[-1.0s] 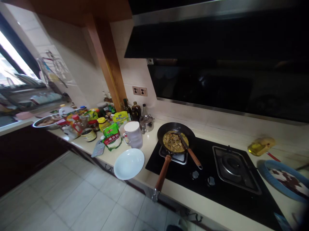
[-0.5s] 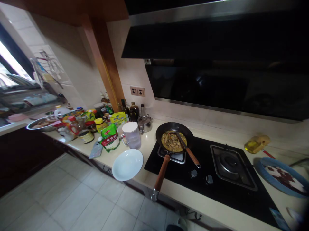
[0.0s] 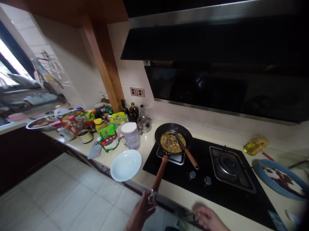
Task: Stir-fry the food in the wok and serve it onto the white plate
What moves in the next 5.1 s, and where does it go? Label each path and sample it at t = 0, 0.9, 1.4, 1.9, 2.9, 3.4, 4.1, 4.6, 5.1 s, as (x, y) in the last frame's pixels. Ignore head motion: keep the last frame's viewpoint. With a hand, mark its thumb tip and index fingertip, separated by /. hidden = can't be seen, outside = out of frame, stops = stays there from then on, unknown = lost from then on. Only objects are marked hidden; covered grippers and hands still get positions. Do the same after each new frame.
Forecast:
metal spatula with wooden handle: (186, 150) (198, 157) (192, 141) (189, 137) (181, 146) (187, 136) (188, 150) (194, 133) (188, 141)
left hand: (147, 191)/(152, 195) (164, 186)/(164, 189) (161, 185)/(161, 188) (162, 184)/(162, 191) (164, 185)/(163, 191) (163, 185)/(164, 190) (163, 184)/(163, 191) (162, 185)/(163, 189) (163, 183)/(162, 186)

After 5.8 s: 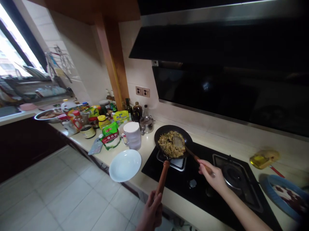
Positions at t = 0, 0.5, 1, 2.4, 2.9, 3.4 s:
metal spatula with wooden handle: (193, 155) (192, 157) (190, 150) (189, 153) (194, 153) (186, 156)
left hand: (161, 191)/(159, 194) (161, 191)/(159, 194) (155, 193)/(160, 199) unknown
right hand: (198, 164)/(196, 160) (202, 163)/(199, 161) (198, 160)/(196, 156) (194, 164)/(194, 160) (200, 163)/(197, 159) (194, 175)/(186, 165)

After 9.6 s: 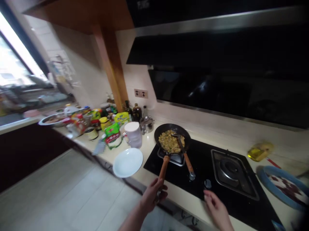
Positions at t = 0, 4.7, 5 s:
metal spatula with wooden handle: (184, 152) (193, 162) (190, 151)
left hand: (165, 176)/(164, 181) (155, 175)/(160, 182) (163, 176)/(162, 181)
right hand: (206, 196)/(204, 191) (199, 181)/(196, 168) unknown

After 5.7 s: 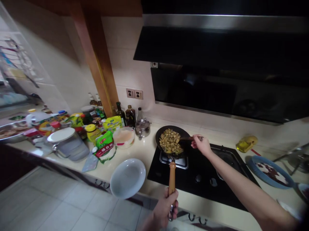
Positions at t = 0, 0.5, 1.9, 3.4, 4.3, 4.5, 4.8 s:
metal spatula with wooden handle: (190, 139) (179, 155) (195, 134) (192, 151) (194, 154) (192, 143) (180, 150)
right hand: (195, 135)/(192, 137) (186, 165)/(179, 161) (199, 130)/(199, 132) (197, 155)/(195, 153) (202, 163)/(199, 158) (196, 152)/(193, 148) (184, 156)/(178, 155)

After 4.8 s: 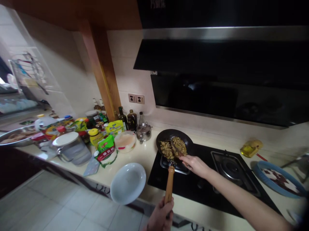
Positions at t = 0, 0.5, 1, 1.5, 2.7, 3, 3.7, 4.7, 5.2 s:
metal spatula with wooden handle: (180, 155) (183, 155) (184, 142) (189, 143) (191, 143) (193, 145) (186, 158) (200, 168) (195, 155)
left hand: (174, 198)/(172, 201) (177, 202)/(174, 204) (176, 209)/(174, 210) unknown
right hand: (184, 161)/(178, 159) (189, 158)/(186, 159) (186, 136)/(186, 140) (194, 140)/(193, 141) (194, 144)/(192, 144) (198, 140)/(197, 142) (195, 164)/(193, 162) (210, 175)/(208, 172) (201, 166)/(200, 162)

